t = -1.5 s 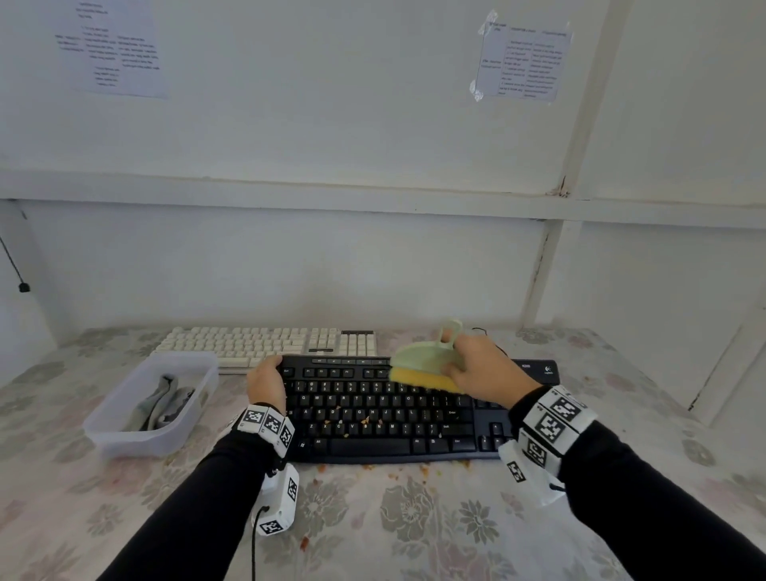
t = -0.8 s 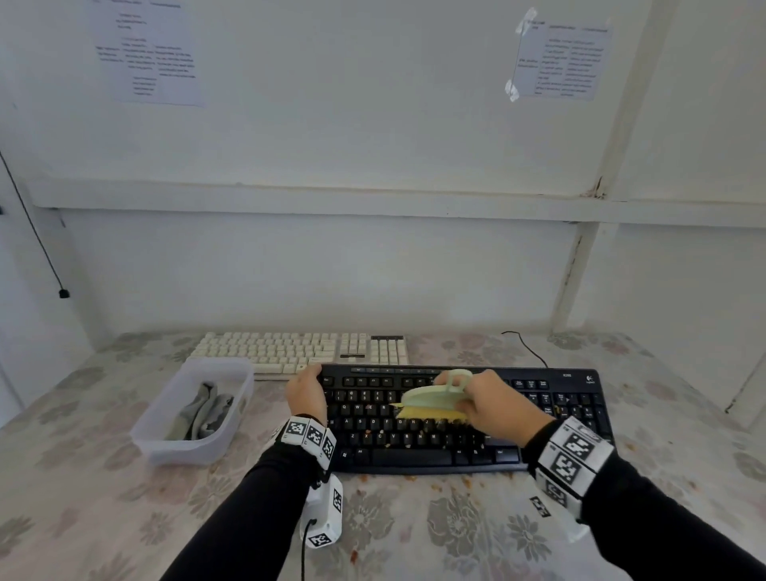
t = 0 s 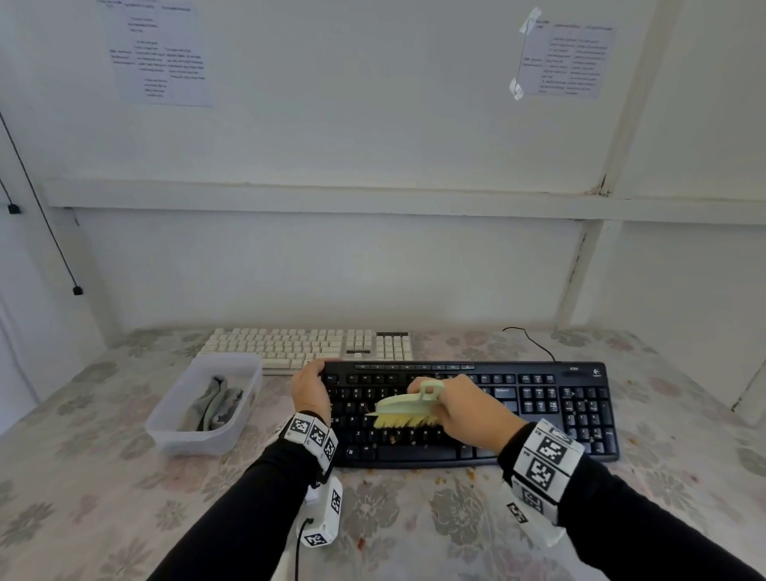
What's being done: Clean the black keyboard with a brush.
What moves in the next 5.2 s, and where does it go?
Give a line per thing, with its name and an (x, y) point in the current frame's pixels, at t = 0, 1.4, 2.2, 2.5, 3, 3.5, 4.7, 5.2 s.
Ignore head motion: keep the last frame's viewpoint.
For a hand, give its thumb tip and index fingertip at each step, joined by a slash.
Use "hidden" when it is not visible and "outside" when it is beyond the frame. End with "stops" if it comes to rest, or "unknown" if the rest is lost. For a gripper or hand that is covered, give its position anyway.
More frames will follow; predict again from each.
pale green brush with yellow bristles: (408, 409) (415, 424) (383, 385) (479, 391) (381, 361) (475, 367) (596, 374) (501, 381)
right hand: (436, 403)/(414, 397) (446, 423)/(418, 415) (418, 391)/(381, 371) (520, 399)/(484, 380) (414, 367)/(383, 357) (511, 371)/(486, 361) (644, 380)/(630, 381) (529, 383)/(520, 388)

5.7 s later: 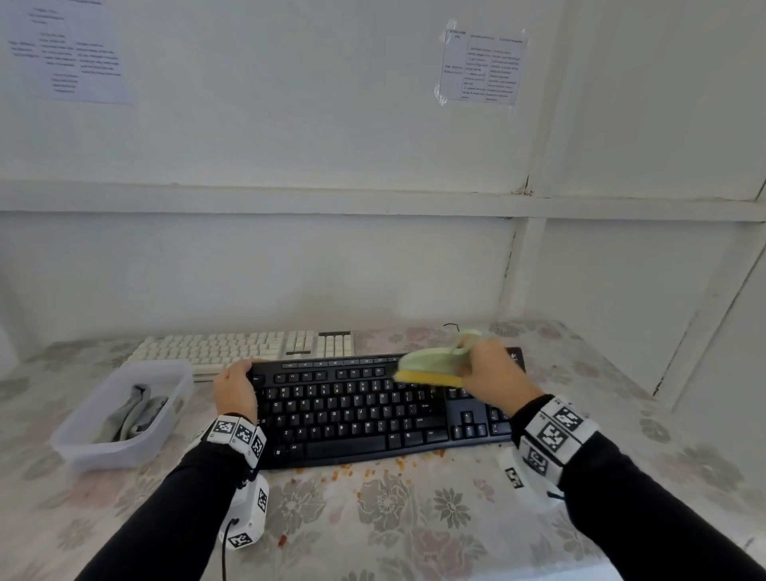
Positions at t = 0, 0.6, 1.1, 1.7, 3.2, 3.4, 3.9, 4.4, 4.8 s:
pale green brush with yellow bristles: (432, 365) (486, 397) (339, 384) (434, 386) (512, 351) (488, 334) (326, 379) (272, 371) (339, 390)
right hand: (465, 371)/(447, 364) (517, 390)/(500, 378) (368, 385)/(335, 373) (464, 380)/(451, 381) (548, 351)/(541, 353) (518, 347)/(494, 337) (355, 378)/(339, 377) (300, 371)/(291, 366) (371, 389)/(343, 384)

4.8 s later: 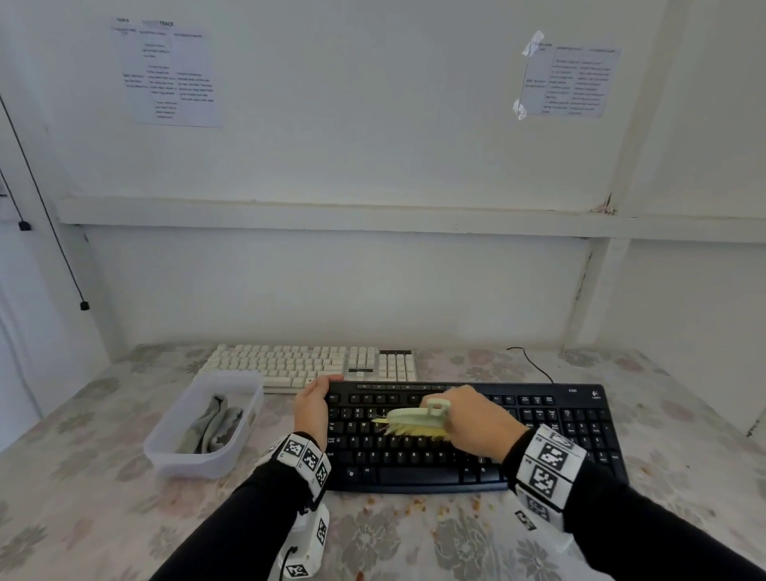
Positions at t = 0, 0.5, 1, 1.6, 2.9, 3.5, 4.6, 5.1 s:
pale green brush with yellow bristles: (415, 420) (360, 436) (456, 456) (440, 481) (564, 383) (593, 391) (641, 401) (651, 454)
right hand: (449, 423)/(419, 415) (392, 443)/(369, 440) (498, 456)/(473, 459) (473, 470)/(446, 473) (569, 398)/(572, 384) (602, 411)/(597, 391) (647, 412)/(650, 424) (650, 421)/(654, 458)

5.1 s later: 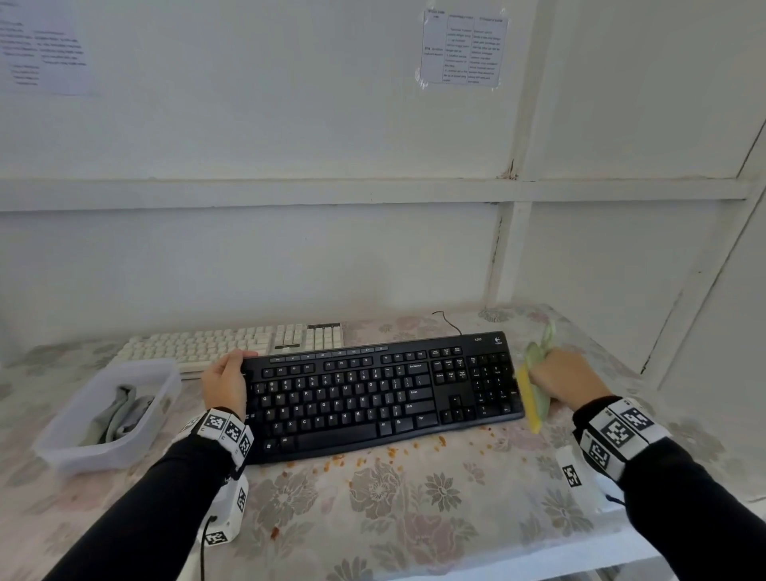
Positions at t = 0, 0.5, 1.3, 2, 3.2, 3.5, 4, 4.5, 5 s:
pale green brush with yellow bristles: (534, 383) (509, 393) (462, 342) (396, 343) (302, 357) (296, 408) (265, 395) (274, 403) (268, 398)
left hand: (237, 351)/(255, 355) (246, 354)/(258, 355) (253, 353)/(256, 353) (253, 353)/(255, 352) (252, 354)/(255, 356) (252, 354)/(255, 356) (242, 357)/(256, 357) (246, 359)/(262, 358) (243, 353)/(266, 359)
right hand: (533, 355)/(536, 386) (515, 392)/(519, 398) (464, 352)/(461, 350) (400, 351)/(396, 357) (308, 364)/(303, 360) (307, 413)/(304, 426) (274, 399)/(267, 407) (279, 404)/(274, 406) (267, 405)/(262, 400)

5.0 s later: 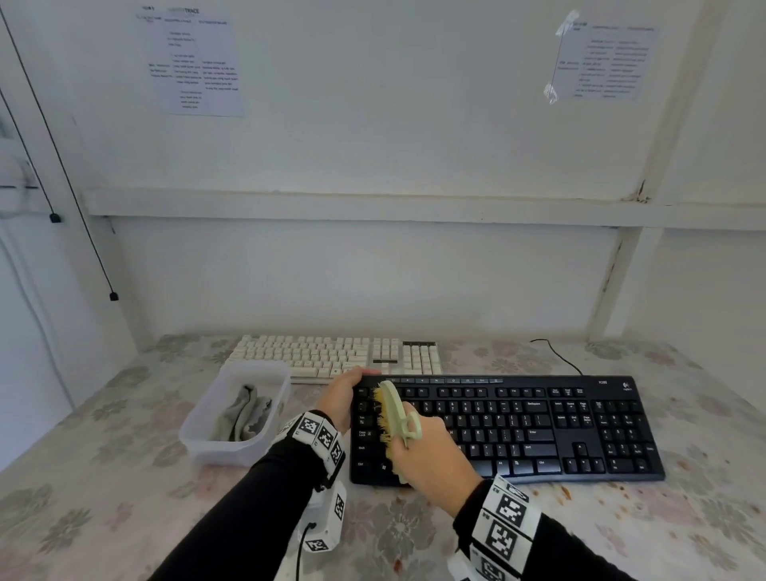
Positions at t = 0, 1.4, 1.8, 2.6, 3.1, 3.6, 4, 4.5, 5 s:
pale green brush with yellow bristles: (394, 423) (405, 377) (419, 468) (428, 391) (449, 422) (470, 453) (478, 434) (489, 418) (507, 410)
right hand: (395, 430)/(387, 423) (409, 395)/(402, 388) (430, 462)/(426, 476) (429, 406)/(417, 359) (453, 421)/(433, 371) (474, 444)/(450, 403) (491, 434)/(462, 390) (502, 421)/(477, 371) (518, 419)/(497, 365)

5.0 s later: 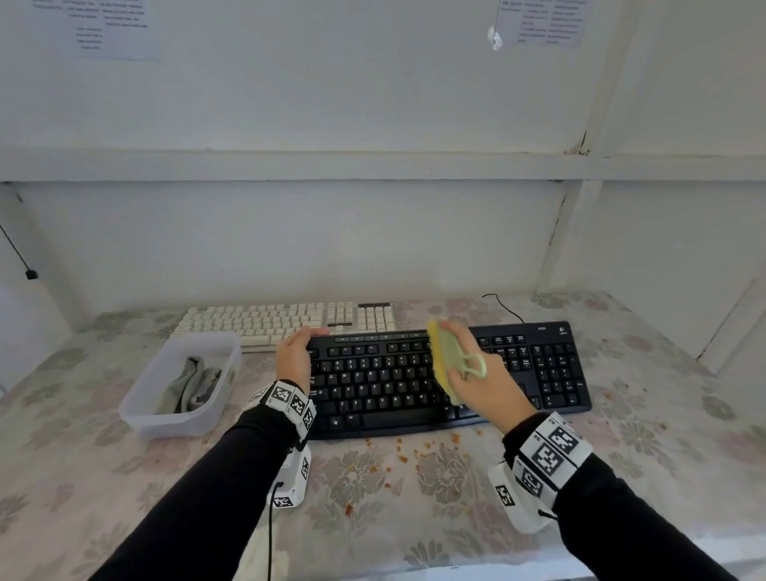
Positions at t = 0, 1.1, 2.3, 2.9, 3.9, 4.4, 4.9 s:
pale green brush with yellow bristles: (449, 359) (476, 355) (515, 370) (524, 376) (549, 362) (567, 337) (587, 338)
right hand: (459, 366)/(439, 318) (482, 364)/(468, 315) (523, 367)/(528, 363) (536, 378)/(528, 366) (557, 365)/(550, 355) (573, 345)/(566, 330) (594, 349)/(589, 347)

